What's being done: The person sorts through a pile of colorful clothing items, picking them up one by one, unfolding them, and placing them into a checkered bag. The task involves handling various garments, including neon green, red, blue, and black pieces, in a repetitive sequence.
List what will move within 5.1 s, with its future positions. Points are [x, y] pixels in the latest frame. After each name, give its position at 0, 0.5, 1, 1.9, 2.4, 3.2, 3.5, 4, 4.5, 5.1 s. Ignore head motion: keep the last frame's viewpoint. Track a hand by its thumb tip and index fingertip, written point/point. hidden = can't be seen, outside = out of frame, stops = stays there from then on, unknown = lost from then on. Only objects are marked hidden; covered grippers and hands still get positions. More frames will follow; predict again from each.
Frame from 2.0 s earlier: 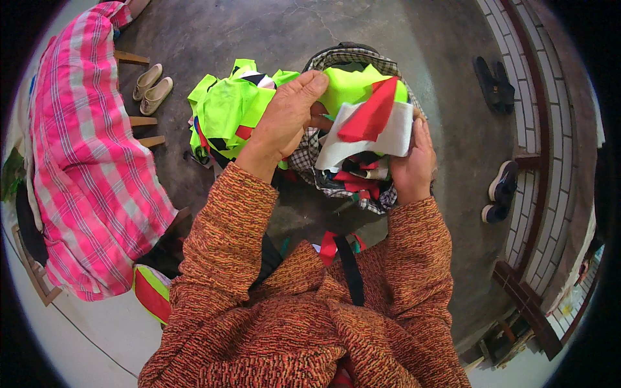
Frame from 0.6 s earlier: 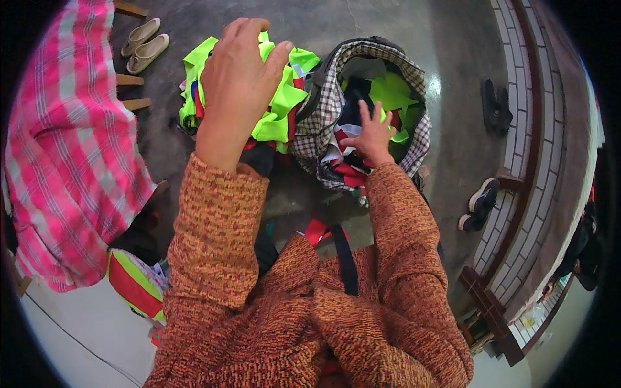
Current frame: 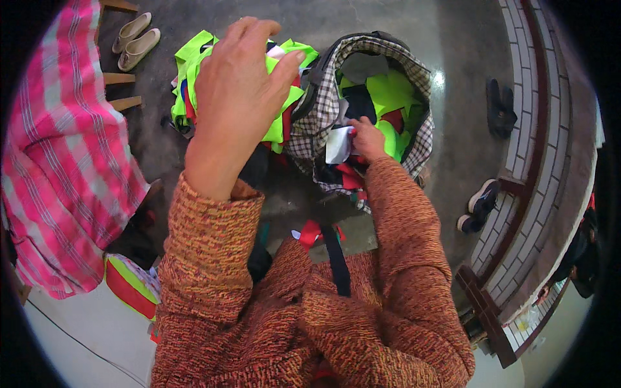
bunch of white, navy and red fabric scraps: [344, 138] [426, 131] [436, 135] [410, 112] [349, 69] [224, 57] [308, 34] stops
bunch of blue, neon green, white and red fabric scraps: hidden hidden hidden hidden hidden hidden hidden [365, 144] [360, 146] [407, 139]
left hand: [296, 53]/[274, 31] [324, 61]/[301, 34] [406, 137]/[383, 86] [437, 184]/[432, 125] [367, 62]/[372, 58] [153, 43]/[140, 42] [145, 40]/[129, 44] [157, 27]/[147, 23] [328, 54]/[320, 41] [349, 56]/[344, 44]
right hand: [356, 134]/[349, 124] [445, 156]/[445, 140] [461, 170]/[449, 154] [426, 159]/[419, 136] [473, 154]/[448, 128] [441, 133]/[435, 125] [435, 132]/[432, 125] [373, 132]/[389, 119] [351, 143]/[349, 137] [421, 161]/[435, 140]

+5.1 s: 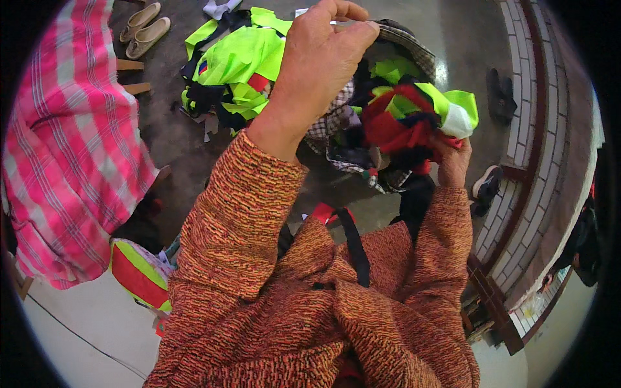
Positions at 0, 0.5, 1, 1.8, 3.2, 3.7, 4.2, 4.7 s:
bunch of blue, neon green, white and red fabric scraps: [417, 116] [411, 111] [424, 117] [391, 119] [395, 126] [394, 126] [397, 123] [392, 114]
red fabric strip: [393, 121] [401, 120] [428, 115] [426, 101] [418, 88] [415, 88] [418, 89] [449, 118]
left hand: [377, 28]/[370, 21] [401, 60]/[393, 53] [427, 124]/[414, 85] [425, 93]/[419, 80] [428, 124]/[420, 82] [422, 115]/[420, 78] [423, 109]/[417, 88] [413, 104]/[405, 82]
right hand: [431, 136]/[442, 118] [419, 119]/[427, 106] [463, 118]/[440, 100] [459, 113]/[455, 105] [427, 116]/[431, 104] [413, 121]/[425, 102] [419, 115]/[422, 107] [481, 124]/[475, 115]

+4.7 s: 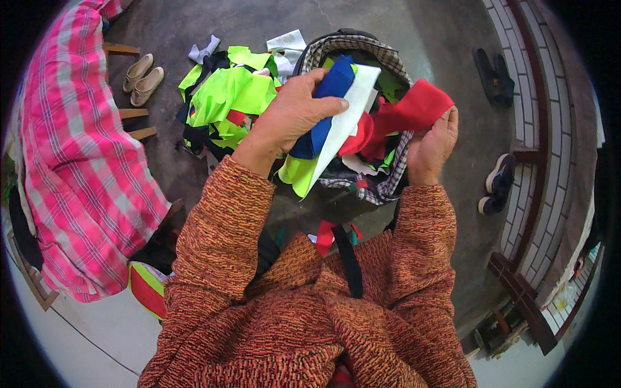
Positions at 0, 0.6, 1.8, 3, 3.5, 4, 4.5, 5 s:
bunch of blue, neon green, white and red fabric scraps: [330, 121] [335, 90] [351, 100] [372, 105] [335, 101] [349, 97] [352, 108] [364, 124]
red fabric strip: [412, 109] [370, 125] hidden hidden hidden hidden hidden hidden
left hand: [349, 106]/[345, 85] [329, 64]/[328, 53] [338, 87]/[339, 68] [364, 96]/[360, 85] [285, 51]/[289, 44] [344, 73]/[352, 68] [338, 84]/[335, 75] [381, 127]/[377, 107]
right hand: [448, 105]/[439, 97] [340, 126]/[360, 96] [360, 115]/[352, 83] [421, 98]/[397, 88] [430, 101]/[402, 94] [364, 112]/[378, 90] [419, 97]/[416, 83] [408, 109]/[393, 86]

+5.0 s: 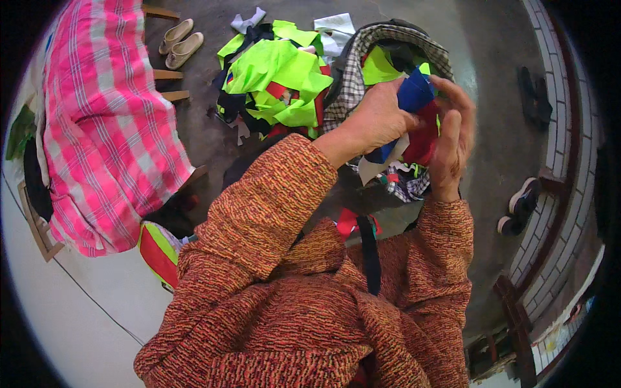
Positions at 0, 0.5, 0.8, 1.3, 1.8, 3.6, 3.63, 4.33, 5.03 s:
bunch of blue, neon green, white and red fabric scraps: [409, 116] [240, 40] [253, 79] [278, 70] stops
bunch of navy, green and beige fabric scraps: hidden [387, 110] [387, 110] [387, 110] [373, 121] [413, 98] [412, 95] [425, 82] [416, 75]
left hand: [429, 122]/[427, 102] [227, 19]/[213, 18] [232, 48]/[205, 24] [272, 26]/[250, 10] [290, 26]/[271, 10] [399, 80]/[396, 74] [395, 77]/[392, 70] [401, 84]/[402, 70] [379, 44]/[377, 32]
right hand: [460, 109]/[447, 83] [489, 101]/[485, 90] [475, 98]/[477, 88] [416, 96]/[444, 91] [368, 121]/[374, 107] [428, 94]/[429, 91] [426, 94]/[431, 93] [420, 95]/[425, 86] [447, 95]/[438, 70]

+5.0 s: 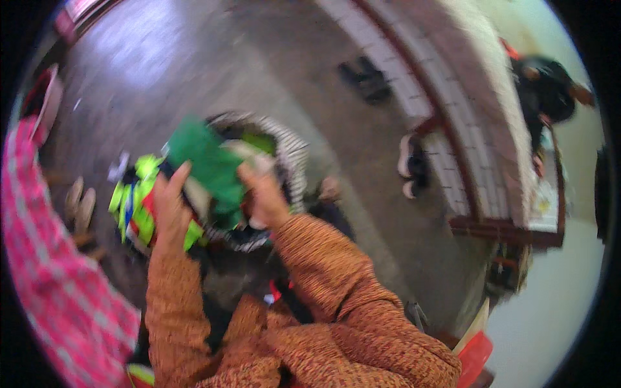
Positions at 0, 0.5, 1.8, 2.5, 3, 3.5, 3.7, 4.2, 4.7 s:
bunch of navy, green and beige fabric scraps: [209, 173] [210, 175] [220, 186] [220, 179] [219, 178] [211, 180] [213, 181] [203, 181] [210, 188]
left hand: [186, 164]/[184, 153] [173, 160]/[173, 152] [204, 165]/[217, 161] [215, 172]/[215, 157] [229, 186]/[217, 160] [161, 166]/[157, 155] [157, 166]/[155, 159] [162, 164]/[164, 152] [192, 167]/[193, 156]
right hand: [243, 165]/[234, 149] [274, 151]/[256, 148] [240, 169]/[243, 154] [258, 155]/[246, 151] [251, 166]/[246, 155] [272, 151]/[265, 144] [271, 150]/[266, 144] [257, 154]/[248, 152] [235, 180]/[241, 158]

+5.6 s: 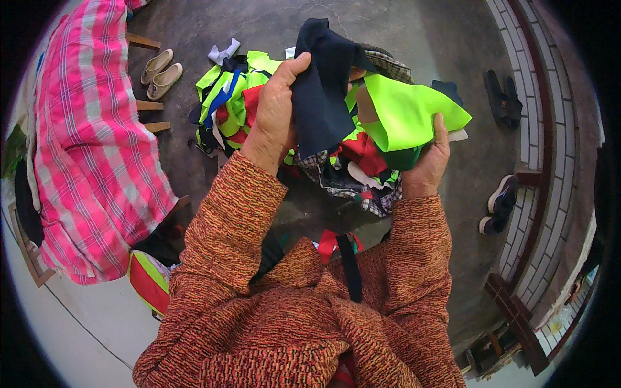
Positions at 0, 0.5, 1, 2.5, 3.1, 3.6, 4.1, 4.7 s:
bunch of navy, green and beige fabric scraps: [369, 105] [381, 105] [362, 100] [216, 108] stops
bunch of red fabric scraps: [363, 153] [363, 153] hidden [358, 149] [344, 155] [331, 145] [366, 120] [349, 131]
left hand: [304, 56]/[337, 58] [350, 92]/[356, 75] [383, 154]/[379, 110] [256, 49]/[280, 63] [245, 46]/[269, 64] [251, 45]/[274, 65] [262, 56]/[278, 80] [265, 62]/[286, 86]
right hand: [440, 116]/[426, 100] [436, 114]/[420, 96] [382, 118]/[388, 99] [374, 147]/[393, 139] [352, 165]/[351, 153] [334, 142]/[337, 123] [375, 123]/[384, 118] [359, 142]/[365, 130]

